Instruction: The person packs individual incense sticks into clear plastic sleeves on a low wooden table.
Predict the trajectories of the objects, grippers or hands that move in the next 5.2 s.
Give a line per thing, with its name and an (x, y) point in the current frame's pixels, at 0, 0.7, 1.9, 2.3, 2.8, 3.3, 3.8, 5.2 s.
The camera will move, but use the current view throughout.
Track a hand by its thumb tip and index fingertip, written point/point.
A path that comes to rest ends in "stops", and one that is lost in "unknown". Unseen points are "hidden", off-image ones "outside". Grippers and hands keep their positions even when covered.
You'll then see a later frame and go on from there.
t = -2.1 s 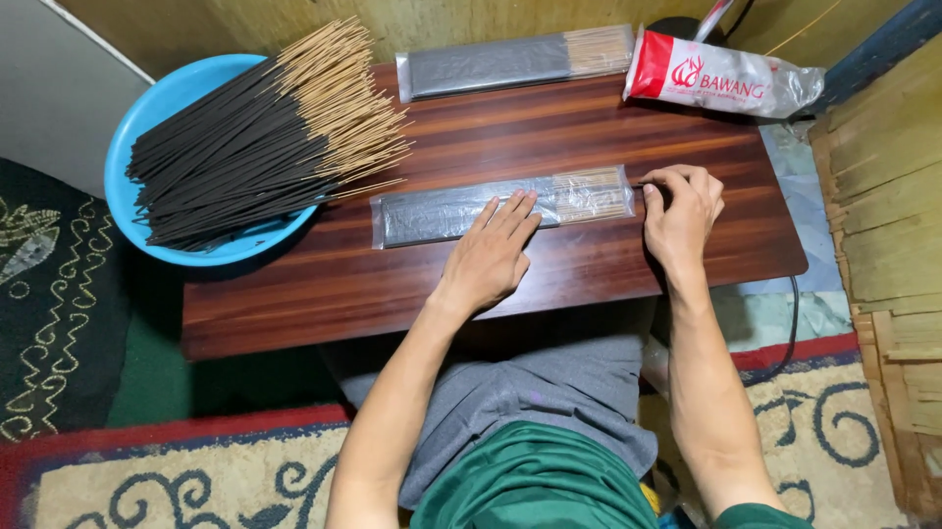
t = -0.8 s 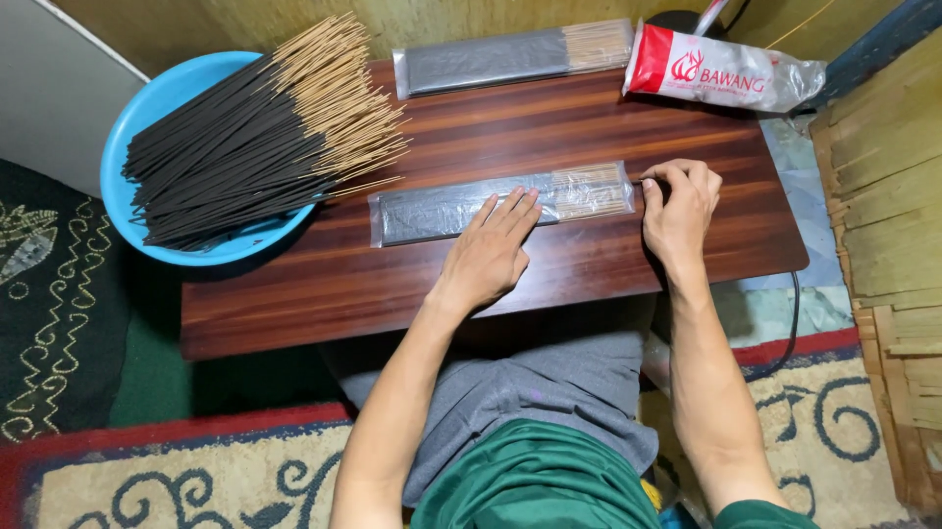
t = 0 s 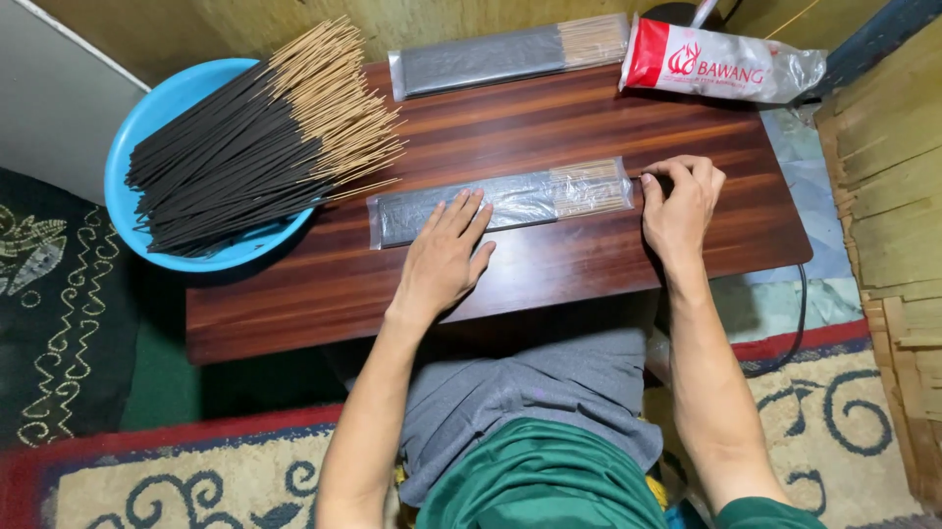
black incense stick with bamboo end: (583, 184) (570, 185) (526, 191) hidden hidden hidden hidden hidden
right hand: (643, 179)/(646, 173) (639, 180)/(640, 174) (610, 174)/(628, 173) (623, 165)/(628, 165) (629, 163)/(627, 160) (615, 164)/(619, 164) (609, 165)/(618, 168) (591, 171)/(604, 180)

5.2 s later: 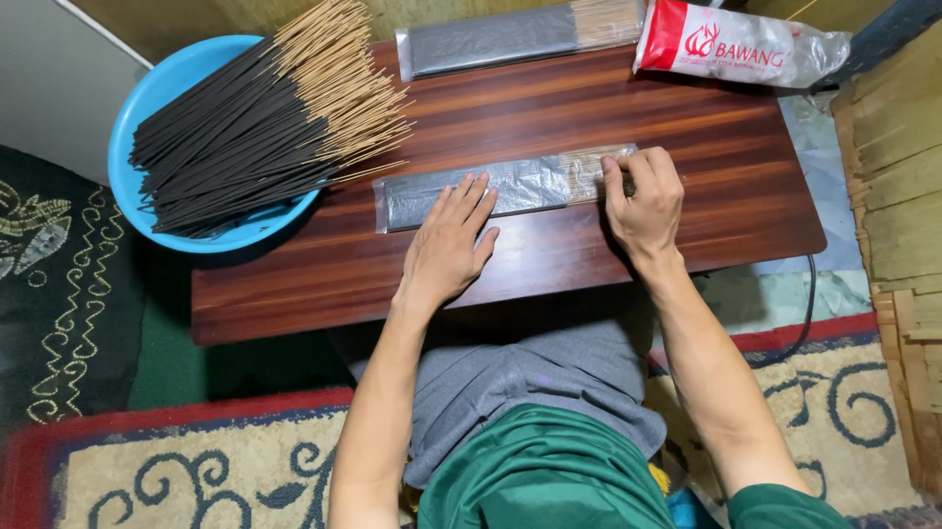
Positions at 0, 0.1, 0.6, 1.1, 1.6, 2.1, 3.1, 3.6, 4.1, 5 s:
right hand: (605, 158)/(617, 167) (603, 159)/(617, 169) (602, 159)/(618, 171) (625, 149)/(629, 165) (646, 144)/(634, 168) (613, 156)/(620, 172) (559, 196)/(575, 156) (510, 230)/(522, 176) (429, 244)/(439, 187) (323, 206)/(313, 197)

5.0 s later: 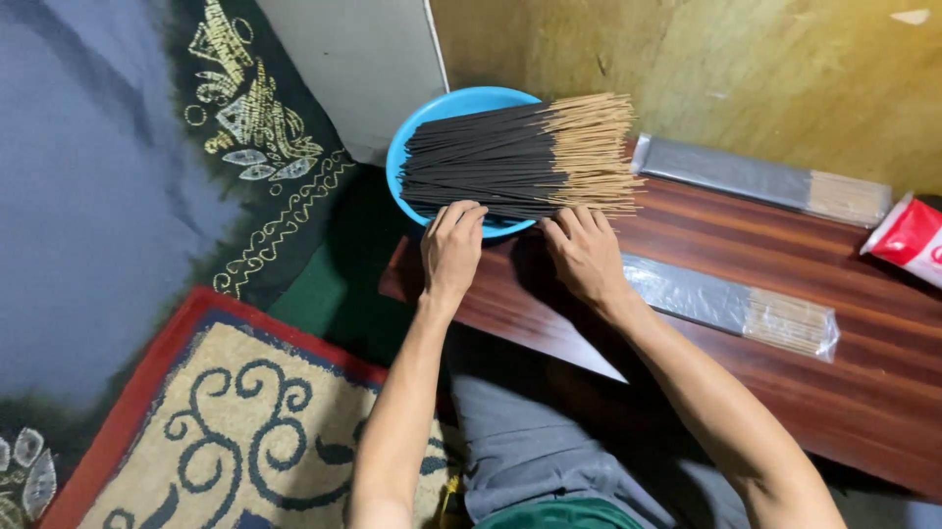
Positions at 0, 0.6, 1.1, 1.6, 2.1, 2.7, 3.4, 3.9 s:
black incense stick with bamboo end: hidden (525, 219) (603, 243) (700, 283) (784, 325) (854, 357) outside outside
left hand: (479, 218)/(486, 210) (480, 220)/(480, 213) (557, 237)/(560, 232) (654, 274)/(653, 268) (680, 297)/(681, 292) (690, 304)/(697, 302) (674, 271)/(678, 282) (687, 311)/(689, 292)
right hand: (545, 231)/(545, 222) (552, 228)/(551, 217) (605, 253)/(608, 237) (667, 274)/(672, 272) (733, 311)/(738, 306) (776, 330)/(780, 326) (923, 370)/(926, 360) (921, 375)/(917, 359)

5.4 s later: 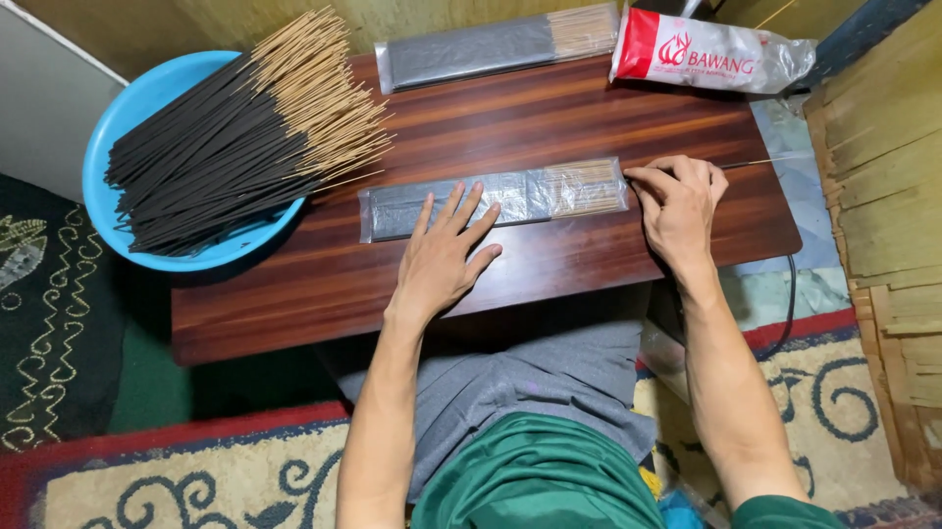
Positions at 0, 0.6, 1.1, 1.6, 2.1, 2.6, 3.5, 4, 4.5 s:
black incense stick with bamboo end: (680, 170) (680, 176) (673, 174) (666, 175) (662, 173) (660, 176) (650, 179) (645, 182) (639, 184)
right hand: (631, 183)/(625, 176) (646, 183)/(644, 177) (644, 183)/(640, 169) (644, 183)/(642, 174) (644, 183)/(642, 167) (645, 183)/(643, 174) stops

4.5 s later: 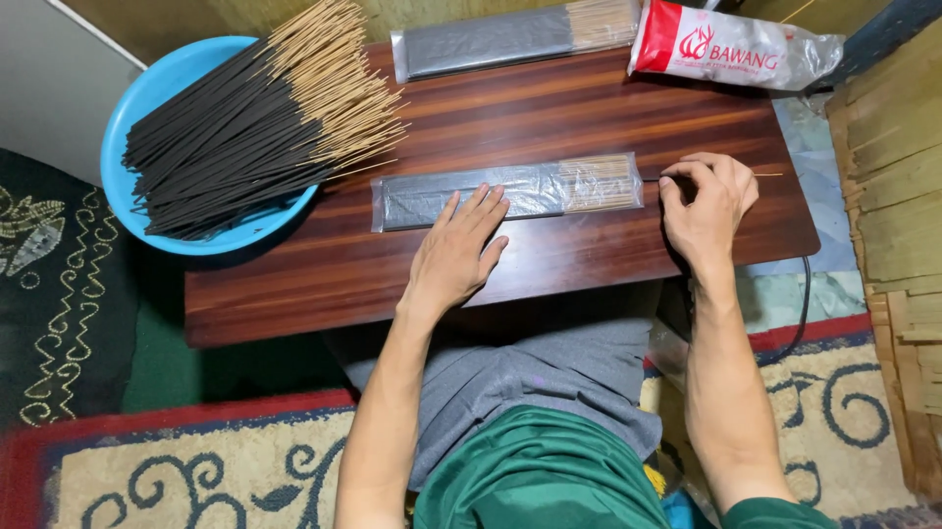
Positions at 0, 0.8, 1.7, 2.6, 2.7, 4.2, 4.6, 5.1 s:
black incense stick with bamboo end: (655, 181) (644, 180) (636, 180) (625, 179) (624, 179) (597, 182) (589, 182) (581, 182)

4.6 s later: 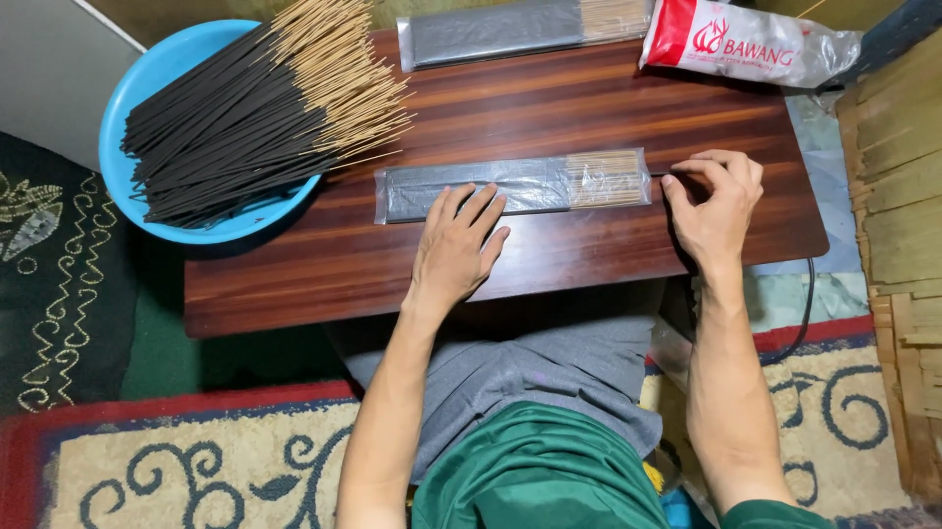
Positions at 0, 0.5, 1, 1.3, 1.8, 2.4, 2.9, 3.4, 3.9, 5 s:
black incense stick with bamboo end: (596, 178) (588, 178) (581, 178) (576, 177) (570, 178) (560, 178) (555, 178) (552, 179) (547, 179) (540, 179)
right hand: (663, 181)/(674, 171) (668, 180)/(677, 170) (665, 181)/(673, 171) (662, 182)/(671, 170) (657, 184)/(667, 170) (654, 186)/(663, 172) (651, 190)/(663, 174) (646, 192)/(658, 177) (644, 192)/(657, 177) (659, 181)/(666, 168)

